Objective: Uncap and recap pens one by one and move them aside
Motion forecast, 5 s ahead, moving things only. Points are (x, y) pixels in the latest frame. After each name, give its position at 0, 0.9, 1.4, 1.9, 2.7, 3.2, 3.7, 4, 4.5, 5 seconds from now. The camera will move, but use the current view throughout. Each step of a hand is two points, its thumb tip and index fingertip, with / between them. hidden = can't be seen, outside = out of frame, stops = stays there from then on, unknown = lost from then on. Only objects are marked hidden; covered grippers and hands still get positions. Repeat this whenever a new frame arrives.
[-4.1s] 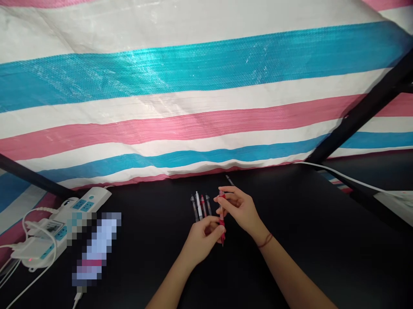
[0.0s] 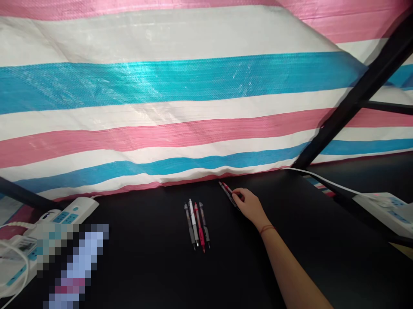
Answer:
red pen with clear barrel: (232, 193) (237, 208) stops
gray pen with clear barrel: (205, 226) (207, 233) (207, 236) (212, 223) (200, 229) (188, 240) (187, 239) (186, 245) (177, 244) (173, 245)
right hand: (234, 194)/(231, 195) (205, 217)/(204, 224) (207, 215)/(208, 217) (212, 208)/(215, 189) (216, 202)/(223, 221) (208, 209)/(212, 230) (204, 215)/(214, 237) (204, 222)/(206, 243) (198, 230)/(209, 246) (197, 232)/(199, 248)

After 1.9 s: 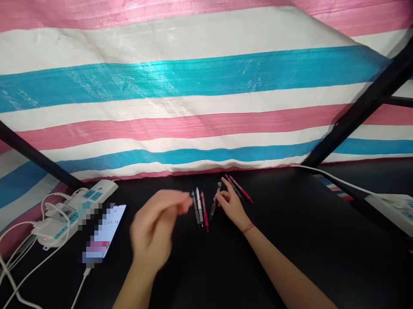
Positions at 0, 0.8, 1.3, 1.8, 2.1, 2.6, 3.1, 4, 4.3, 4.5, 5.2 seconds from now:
gray pen with clear barrel: (216, 199) (207, 198) (197, 203) (198, 202) (197, 205) (192, 205) (190, 205) (202, 195) (205, 196) stops
left hand: (170, 212)/(182, 208) (190, 196)/(193, 197) (175, 191)/(181, 198) (179, 191)/(182, 190) (178, 191)/(179, 193) (175, 192)/(178, 195) (174, 191)/(175, 195) (185, 195)/(186, 194) (191, 199)/(190, 197) (190, 201)/(191, 197) (185, 199)/(189, 207)
right hand: (217, 194)/(221, 179) (221, 188)/(226, 205) (213, 193)/(216, 212) (209, 198)/(217, 217) (208, 203)/(210, 220) (203, 209)/(212, 224) (202, 210)/(203, 224) (217, 193)/(214, 194) (221, 192)/(218, 194) (220, 191)/(218, 194) (219, 192)/(220, 201)

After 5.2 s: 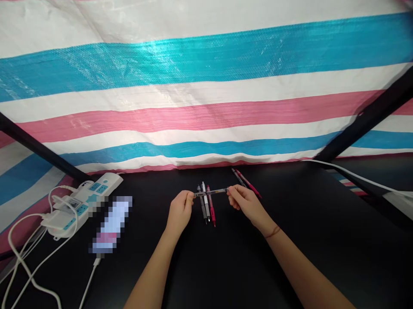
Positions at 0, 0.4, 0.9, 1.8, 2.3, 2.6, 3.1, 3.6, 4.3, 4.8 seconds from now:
gray pen with clear barrel: (211, 192) (210, 193) (209, 192) (200, 185) (204, 187) (211, 189) (212, 190) (212, 191) (211, 194) (210, 194)
left hand: (191, 193)/(195, 202) (190, 192)/(194, 202) (190, 192)/(194, 203) (185, 188)/(189, 192) (188, 188)/(190, 189) (190, 189)/(192, 189) stops
right hand: (228, 187)/(228, 196) (227, 190)/(226, 192) (227, 188)/(224, 186) (242, 185)/(241, 186) (242, 182)/(242, 182) (237, 184)/(237, 184) (232, 188)/(231, 188) (229, 187)/(230, 196) (227, 194)/(228, 201) (226, 196)/(223, 193)

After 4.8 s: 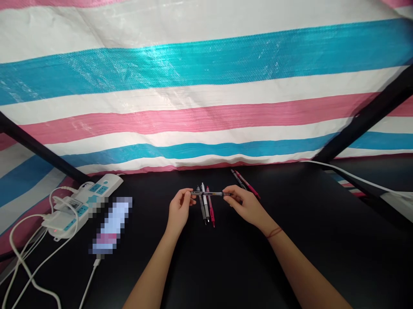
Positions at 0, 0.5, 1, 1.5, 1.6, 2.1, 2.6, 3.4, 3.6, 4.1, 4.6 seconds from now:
gray pen with clear barrel: (209, 194) (209, 195) (211, 197) (225, 192) (227, 195) (227, 207) (228, 209) stops
left hand: (191, 190)/(193, 191) (190, 190)/(193, 192) (192, 195)/(195, 192) (211, 208)/(213, 208) (216, 213)/(219, 211) (226, 218)/(228, 209) (228, 219)/(231, 213) (228, 219)/(230, 214) stops
right hand: (224, 196)/(222, 193) (225, 196)/(223, 200) (226, 189)/(236, 204) (234, 183)/(236, 183) (233, 184)/(238, 177) (228, 190)/(229, 182) (226, 190)/(228, 183) (224, 194)/(227, 183) stops

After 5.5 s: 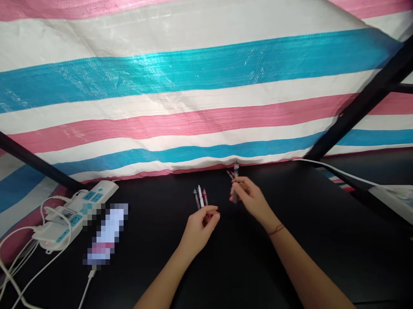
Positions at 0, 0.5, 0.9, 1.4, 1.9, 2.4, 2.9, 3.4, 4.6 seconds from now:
gray pen with clear barrel: (236, 183) (246, 184) stops
red pen with clear barrel: (206, 199) (206, 199) (206, 199) (210, 214) (213, 203) (212, 197) (202, 197) (199, 199) (206, 195)
left hand: (218, 216)/(219, 210) (213, 214)/(218, 213) (206, 212)/(207, 200) (201, 211)/(205, 202) (202, 205)/(206, 201) (196, 201)/(201, 199) (186, 195)/(188, 190) (182, 193)/(182, 194) (190, 195)/(191, 194)
right hand: (234, 184)/(232, 184) (248, 185)/(247, 182) (222, 202)/(210, 200) (218, 207)/(212, 211) (220, 203)/(215, 203) (226, 188)/(232, 202) (217, 194)/(217, 207) (214, 200)/(213, 205) (220, 193)/(218, 193)

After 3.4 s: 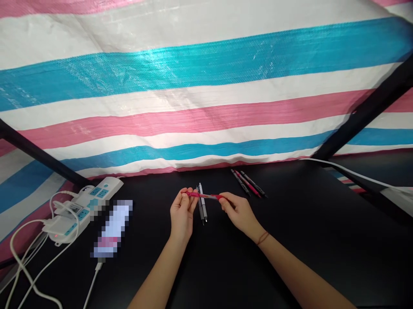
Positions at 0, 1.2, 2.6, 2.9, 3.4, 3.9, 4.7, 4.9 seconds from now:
red pen with clear barrel: (204, 196) (211, 192) (212, 195) (212, 193) (196, 190) (203, 191) (212, 191) (213, 192)
left hand: (187, 190)/(186, 191) (195, 192)/(195, 191) (197, 194)/(196, 194) (195, 193)/(195, 195) (186, 190)/(184, 193) (190, 190)/(189, 193) (196, 194)/(194, 191) (198, 195)/(195, 193)
right hand: (219, 198)/(217, 203) (225, 191)/(222, 191) (225, 189)/(225, 197) (227, 192)/(227, 189) (239, 187)/(236, 185) (237, 185)/(237, 183) (227, 189)/(228, 187) (227, 190)/(226, 188)

